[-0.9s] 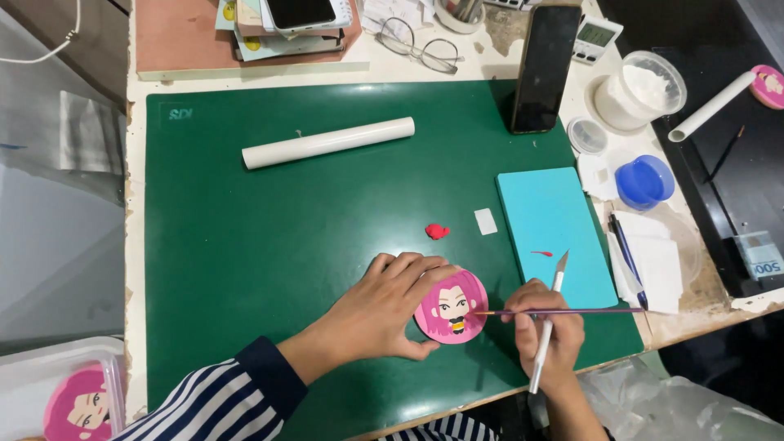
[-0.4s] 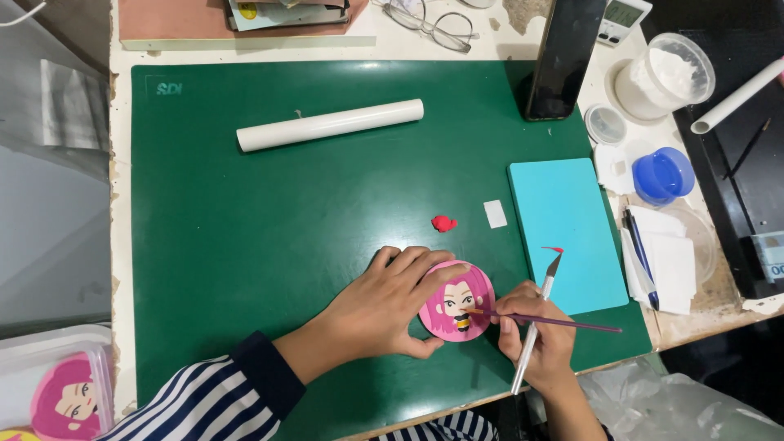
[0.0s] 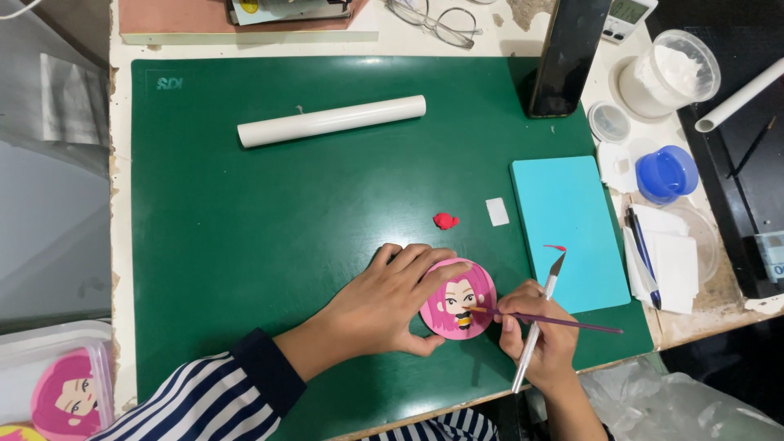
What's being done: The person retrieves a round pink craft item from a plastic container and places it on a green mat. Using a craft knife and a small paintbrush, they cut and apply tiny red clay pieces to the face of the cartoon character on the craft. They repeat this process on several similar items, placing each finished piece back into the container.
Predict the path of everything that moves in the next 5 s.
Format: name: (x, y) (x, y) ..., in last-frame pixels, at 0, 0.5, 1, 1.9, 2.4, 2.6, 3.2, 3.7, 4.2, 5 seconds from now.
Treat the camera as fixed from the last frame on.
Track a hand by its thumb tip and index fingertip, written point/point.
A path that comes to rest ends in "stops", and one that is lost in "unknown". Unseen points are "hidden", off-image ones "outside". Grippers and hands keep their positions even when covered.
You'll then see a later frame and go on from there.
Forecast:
thin purple paintbrush: (544, 320) (559, 279) (497, 297) stops
silver craft knife: (538, 322) (560, 308) (580, 288) (577, 300) (604, 281) (585, 292) (579, 295) (580, 315) (493, 374) (493, 375)
left hand: (444, 340)/(464, 267) (443, 341)/(462, 269) (438, 345)/(462, 272) (440, 344)/(465, 273) (438, 344)/(465, 273) (434, 344)/(465, 275) (435, 344)/(464, 276) (438, 344)/(460, 272) (447, 320)/(463, 295) (450, 320)/(442, 319)
right hand: (505, 317)/(501, 310) (535, 295)/(531, 302) (554, 270)/(570, 292) (557, 269)/(557, 285) (590, 267)/(582, 246) (566, 262)/(571, 263) (557, 263)/(562, 269) (555, 285)/(556, 289) (475, 336)/(481, 341) (470, 336)/(476, 340)

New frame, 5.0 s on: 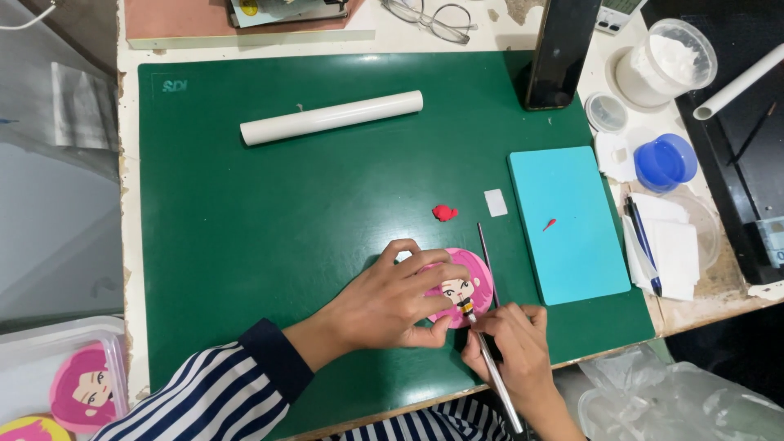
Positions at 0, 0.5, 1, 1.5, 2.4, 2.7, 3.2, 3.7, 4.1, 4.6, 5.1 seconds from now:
silver craft knife: (492, 365) (499, 368) (504, 368) (503, 364) (507, 348) (536, 345) (510, 341) stops
left hand: (448, 311)/(441, 310) (449, 312)/(457, 294) (446, 307)/(451, 292) (447, 309)/(452, 300) stops
right hand: (469, 327)/(476, 331) (476, 328)/(481, 333) (478, 332)/(480, 337) (478, 328)/(482, 333) (484, 317)/(484, 307) (495, 317)/(488, 312) (495, 318)/(470, 301) (496, 319)/(472, 308) stops

